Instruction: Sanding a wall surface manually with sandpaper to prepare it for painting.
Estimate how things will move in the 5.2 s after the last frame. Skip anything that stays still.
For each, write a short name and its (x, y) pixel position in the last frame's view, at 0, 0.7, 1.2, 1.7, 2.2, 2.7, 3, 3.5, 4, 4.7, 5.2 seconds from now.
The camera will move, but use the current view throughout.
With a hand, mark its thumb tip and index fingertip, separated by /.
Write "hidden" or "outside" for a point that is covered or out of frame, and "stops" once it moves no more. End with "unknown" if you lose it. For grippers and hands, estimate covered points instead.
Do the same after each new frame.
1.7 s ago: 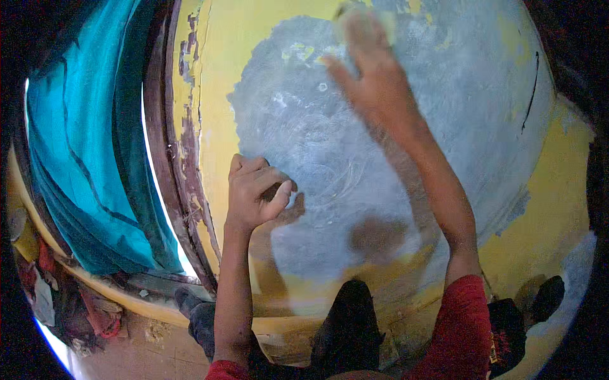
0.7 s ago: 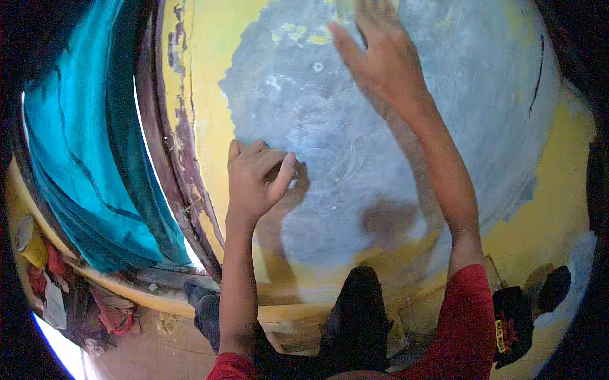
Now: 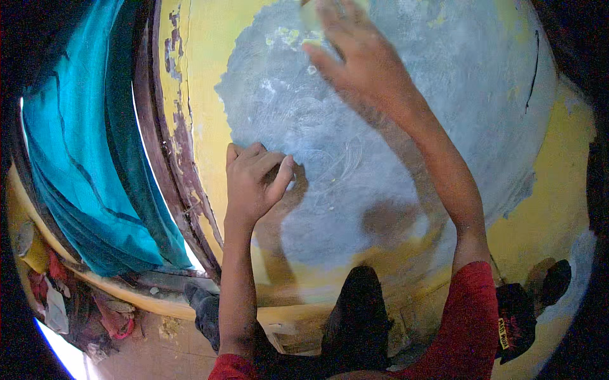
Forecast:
pale yellowish piece of sandpaper: (333, 11) (308, 2) (280, 13) (303, 27) (270, 44) (300, 35) (307, 36) hidden hidden outside outside
right hand: (315, 42)/(336, 2) (269, 42)/outside (253, 52)/outside (264, 69)/(283, 11) (262, 75)/(275, 18) (284, 50)/outside (302, 52)/(324, 3) (330, 28)/outside (316, 12)/outside (272, 24)/outside (272, 1)/outside

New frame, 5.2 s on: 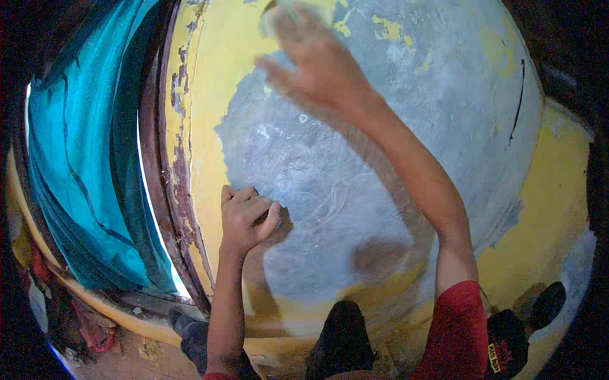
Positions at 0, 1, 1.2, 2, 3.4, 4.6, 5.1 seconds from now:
pale yellowish piece of sandpaper: (295, 19) (408, 46) (407, 45) (407, 44) (392, 41) hidden (389, 51)
left hand: (276, 203)/(270, 212) (283, 204)/(277, 207) (278, 203)/(274, 206) (293, 221)/(288, 228) (297, 215)/(289, 220) stops
right hand: (271, 48)/(297, 9) (378, 42)/(411, 24) (331, 39)/(380, 17) (362, 36)/(400, 16) (356, 47)/(386, 16) (359, 49)/(392, 25) (350, 61)/(386, 31)

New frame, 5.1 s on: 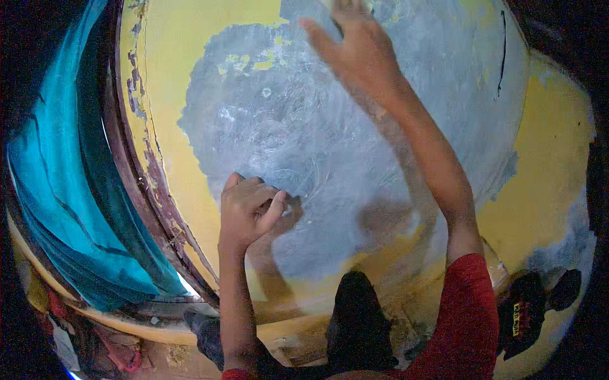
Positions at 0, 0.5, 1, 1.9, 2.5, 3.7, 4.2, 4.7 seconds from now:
pale yellowish piece of sandpaper: (350, 8) (366, 4) (384, 15) (387, 18) hidden (390, 22) (375, 48) (394, 26)
left hand: (282, 192)/(274, 202) (284, 195)/(274, 204) (283, 195)/(274, 205) (284, 194)/(279, 202) (288, 193)/(284, 197) stops
right hand: (307, 23)/outside (333, 17)/outside (362, 30)/(401, 12) (357, 36)/(395, 13) (342, 22)/(392, 3) (347, 41)/(392, 13) (334, 89)/(380, 48) (352, 30)/(394, 7)

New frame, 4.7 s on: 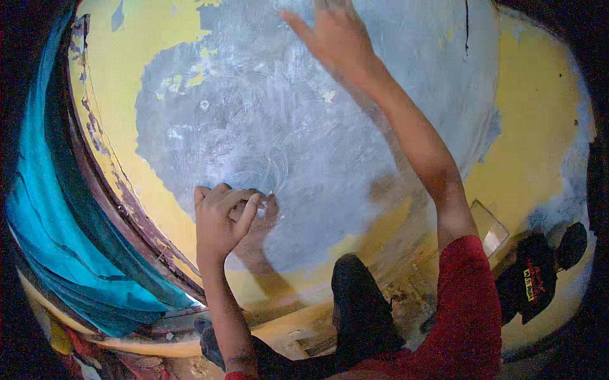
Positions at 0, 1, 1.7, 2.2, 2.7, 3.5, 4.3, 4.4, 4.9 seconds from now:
pale yellowish piece of sandpaper: (331, 4) hidden hidden outside outside outside outside outside outside
right hand: (286, 20)/outside outside outside outside outside outside outside outside outside

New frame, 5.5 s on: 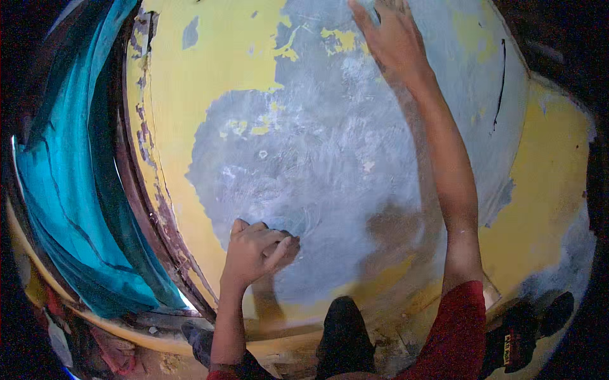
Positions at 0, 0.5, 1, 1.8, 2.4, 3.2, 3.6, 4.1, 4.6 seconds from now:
pale yellowish piece of sandpaper: (396, 0) outside (407, 23) (437, 40) (440, 49) (435, 54) (435, 51) (433, 48) (431, 53)
right hand: (356, 6)/outside (370, 5)/outside (372, 41)/(406, 15) (408, 36)/(439, 35) (402, 51)/(433, 38) (399, 57)/(434, 44) (401, 49)/(435, 38) (399, 46)/(433, 35) (399, 55)/(430, 41)

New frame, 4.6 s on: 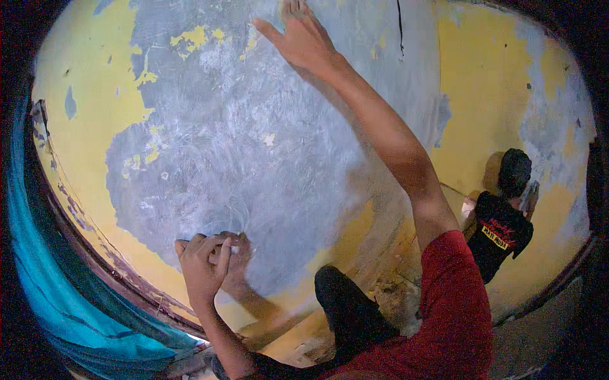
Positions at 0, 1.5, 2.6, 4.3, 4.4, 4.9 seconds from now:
pale yellowish piece of sandpaper: (294, 9) (311, 62) (324, 55) (318, 57) (332, 49) (321, 60)
right hand: (259, 25)/outside (272, 88)/(310, 55) (286, 64)/(321, 41) (281, 66)/(318, 44) (292, 59)/(329, 39) (305, 35)/(342, 28)

